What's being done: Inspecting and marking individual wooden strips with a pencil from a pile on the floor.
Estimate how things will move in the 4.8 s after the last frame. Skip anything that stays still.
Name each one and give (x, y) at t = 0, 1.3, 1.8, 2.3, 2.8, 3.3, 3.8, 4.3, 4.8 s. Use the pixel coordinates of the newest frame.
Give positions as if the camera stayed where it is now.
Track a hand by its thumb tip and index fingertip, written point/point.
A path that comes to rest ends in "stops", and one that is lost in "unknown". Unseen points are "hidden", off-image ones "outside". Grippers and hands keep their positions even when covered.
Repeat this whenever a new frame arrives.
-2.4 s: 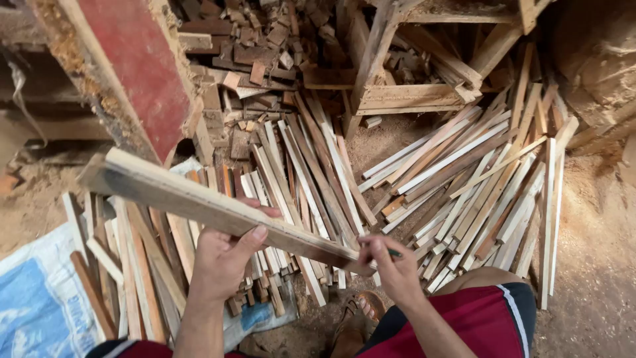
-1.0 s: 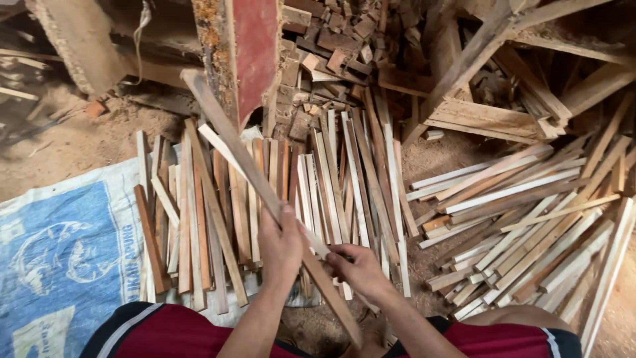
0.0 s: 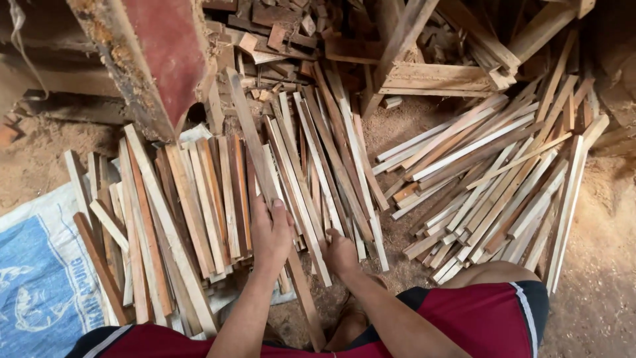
wide brown wooden slat with a dark stain: (273, 204) (299, 208) (343, 131) (310, 123) (242, 185) (254, 197) (255, 201) (276, 212) (250, 204)
dark green pencil: hidden (304, 271) (377, 230) (358, 224) (354, 235) (346, 236) (349, 236) (353, 220) (351, 233)
tan wooden strip: (301, 177) (286, 151) (219, 150) (230, 172) (237, 177) (256, 189) (260, 192) (282, 205) (259, 193)
left hand: (275, 202)/(280, 196) (309, 215)/(319, 210) (321, 236)/(326, 221) (304, 214)/(308, 205) (311, 232)/(310, 211) (311, 234)/(309, 214) (311, 236)/(309, 215) (320, 243)/(322, 227) (316, 239)/(314, 217)
right hand: (322, 244)/(327, 236) (325, 261)/(308, 271) (357, 231)/(368, 213) (341, 243)/(339, 224) (335, 260)/(341, 233) (328, 258)/(334, 234) (332, 258)/(338, 236) (362, 235)/(357, 207) (346, 229)/(333, 234)

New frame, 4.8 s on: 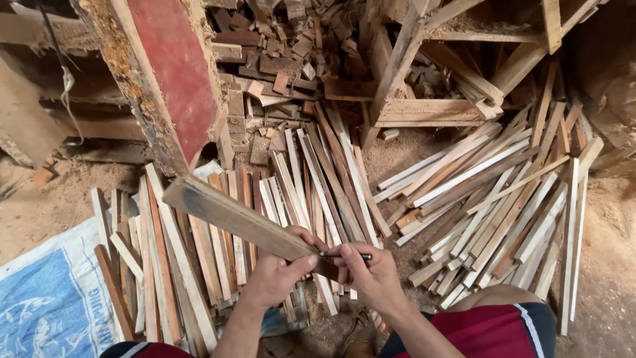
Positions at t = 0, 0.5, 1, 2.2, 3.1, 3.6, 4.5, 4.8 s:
wide brown wooden slat with a dark stain: (253, 231) (244, 238) (293, 243) (265, 234) (219, 217) (236, 198) (203, 192) (198, 193)
dark green pencil: (348, 256) (351, 263) (332, 229) (351, 260) (353, 266) (364, 247) (357, 256) (344, 254)
tan wooden strip: (260, 221) (250, 226) (299, 232) (271, 224) (225, 207) (242, 189) (211, 179) (205, 179)
left hand: (315, 262)/(312, 241) (308, 267)/(309, 239) (353, 292)/(351, 267) (324, 274)/(329, 244) (276, 242)/(271, 209) (317, 258)/(320, 239) (313, 259)/(316, 238) (313, 263)/(316, 241)
right hand: (343, 251)/(331, 257) (342, 262)/(337, 269) (318, 233)/(306, 216) (341, 261)/(332, 265) (331, 274)/(329, 260) (358, 249)/(343, 235) (346, 257)/(333, 257) (330, 256)/(318, 260)

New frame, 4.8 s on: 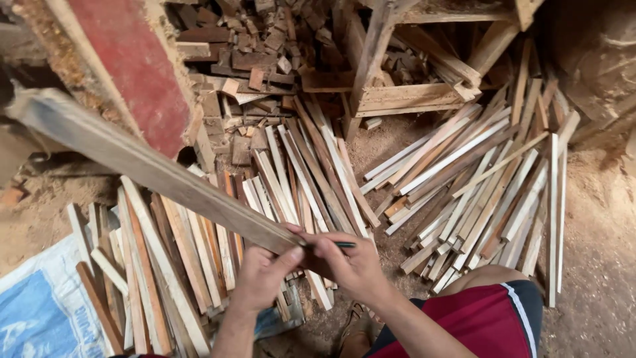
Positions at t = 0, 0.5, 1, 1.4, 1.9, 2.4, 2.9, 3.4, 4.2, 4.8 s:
wide brown wooden slat with a dark stain: (179, 187) (172, 194) (182, 190) (179, 174) (183, 173) (165, 185) (164, 195) (171, 175) (170, 144) (155, 195)
dark green pencil: (333, 244) (344, 246) (365, 234) (375, 233) (372, 229) (347, 252) (355, 254) (330, 238) hidden hidden
tan wooden strip: (186, 172) (176, 180) (186, 177) (182, 162) (187, 161) (169, 173) (168, 181) (178, 161) (256, 149) (222, 215)
left hand: (301, 254)/(304, 232) (285, 245)/(287, 222) (286, 236)/(280, 210) (311, 251)/(306, 227) (318, 260)/(312, 229) (305, 256)/(303, 235) (289, 250)/(281, 223) (316, 252)/(318, 236) (301, 264)/(296, 229) (283, 260)/(273, 245)
right hand: (318, 246)/(307, 251) (332, 245)/(318, 249) (365, 228)/(352, 227) (373, 230)/(360, 221) (377, 225)/(361, 219) (336, 251)/(326, 260) (346, 253)/(349, 274) (317, 238)/(304, 237) (341, 254)/(331, 259) (325, 273)/(318, 276)

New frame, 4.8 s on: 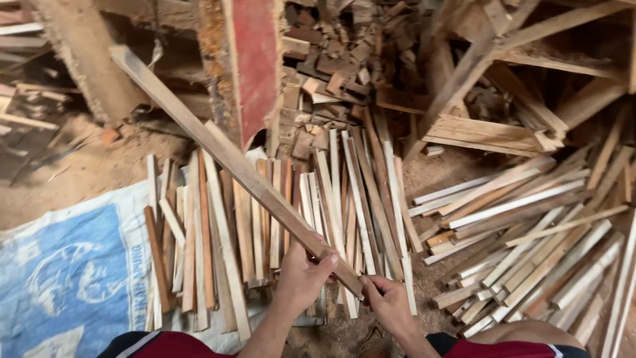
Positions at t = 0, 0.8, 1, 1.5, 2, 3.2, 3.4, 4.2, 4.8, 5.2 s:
wide brown wooden slat with a dark stain: (238, 171) (214, 165) (274, 147) (363, 170) (359, 192) (390, 145) (323, 164) (295, 179) (304, 178) (282, 176)
dark green pencil: hidden hidden (355, 286) (375, 283) (375, 278) (404, 274) (397, 273) (394, 271) (399, 243) (399, 258)
tan wooden strip: (283, 204) (245, 233) stops
cream wooden strip with an orange side: (331, 209) (331, 209) (331, 209) (331, 209) (330, 216) (302, 159) (302, 169) (300, 173) (311, 170) (287, 167)
left hand: (334, 259)/(326, 243) (295, 250)/(289, 237) (340, 246)/(334, 229) (353, 261)/(350, 272) (340, 288)/(334, 284) (353, 225)/(351, 198) (357, 248)/(359, 225) (353, 236)/(356, 219) (376, 266)/(376, 260) (365, 251)/(369, 238)
right hand: (363, 285)/(355, 286) (330, 259)/(318, 262) (342, 282)/(334, 277) (349, 285)/(363, 271) (361, 265)/(372, 264) (383, 269)/(400, 249) (368, 279)/(384, 255) (366, 278)/(378, 257) (391, 239)/(373, 226) (392, 254)/(376, 253)

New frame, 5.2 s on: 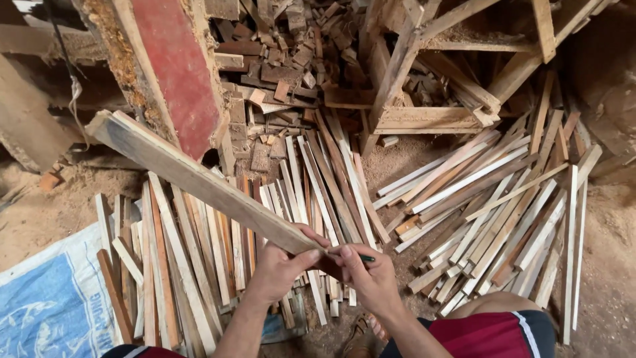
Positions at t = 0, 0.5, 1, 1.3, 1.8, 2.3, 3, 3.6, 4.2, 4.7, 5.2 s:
wide brown wooden slat with a dark stain: (219, 197) (184, 213) (217, 193) (213, 196) (199, 205) (197, 208) (195, 220) (202, 216) (185, 220) (184, 218) (176, 218)
dark green pencil: (353, 255) (382, 261) (344, 245) (352, 258) (361, 263) (377, 255) (368, 253) hidden hidden hidden hidden
cream wooden strip with an orange side: (227, 186) (188, 200) (223, 182) (220, 185) (206, 192) (200, 195) (198, 208) (204, 204) (187, 210) (186, 207) (179, 207)
left hand: (317, 255)/(319, 241) (278, 243)/(274, 223) (335, 266)/(328, 249) (323, 270)/(324, 245) (317, 266)/(319, 249) (307, 252)/(306, 229) (291, 244)/(283, 226) (278, 233)/(268, 220) stops
right hand: (345, 252)/(331, 254) (374, 258)/(365, 269) (330, 237)/(317, 236) (339, 254)/(327, 257) (349, 262)/(339, 265) (367, 251)/(353, 251) (379, 252)/(374, 253) (362, 243)/(360, 239) (322, 265)/(342, 263) (317, 273)/(325, 273) (319, 273)/(324, 276)

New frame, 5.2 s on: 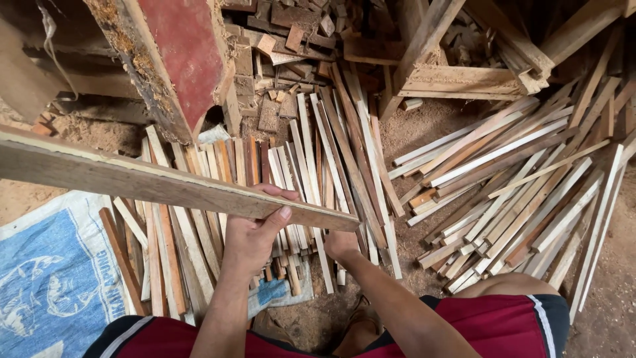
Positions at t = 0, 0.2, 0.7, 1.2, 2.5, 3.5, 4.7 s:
wide brown wooden slat with a dark stain: (179, 189) (176, 182) (217, 166) (225, 168) (331, 221) (321, 226) (278, 215)
dark green pencil: hidden hidden (366, 213) (365, 245) (383, 224) (379, 221) (387, 246)
cream wooden strip with an orange side: (182, 175) (179, 169) (226, 155) (233, 158) (339, 211) (330, 216) (287, 203)
left hand: (289, 209)/(279, 195) (287, 207)/(277, 194) (324, 228)/(319, 210) (338, 244)/(340, 230) (369, 274)/(367, 274) (368, 272)/(361, 264) (335, 248)/(342, 228)
right hand: (328, 241)/(333, 244) (354, 221)/(354, 217) (382, 207)/(373, 206) (345, 252)/(343, 238) (371, 229)/(358, 213) (360, 219)/(341, 213) (373, 243)/(362, 240)

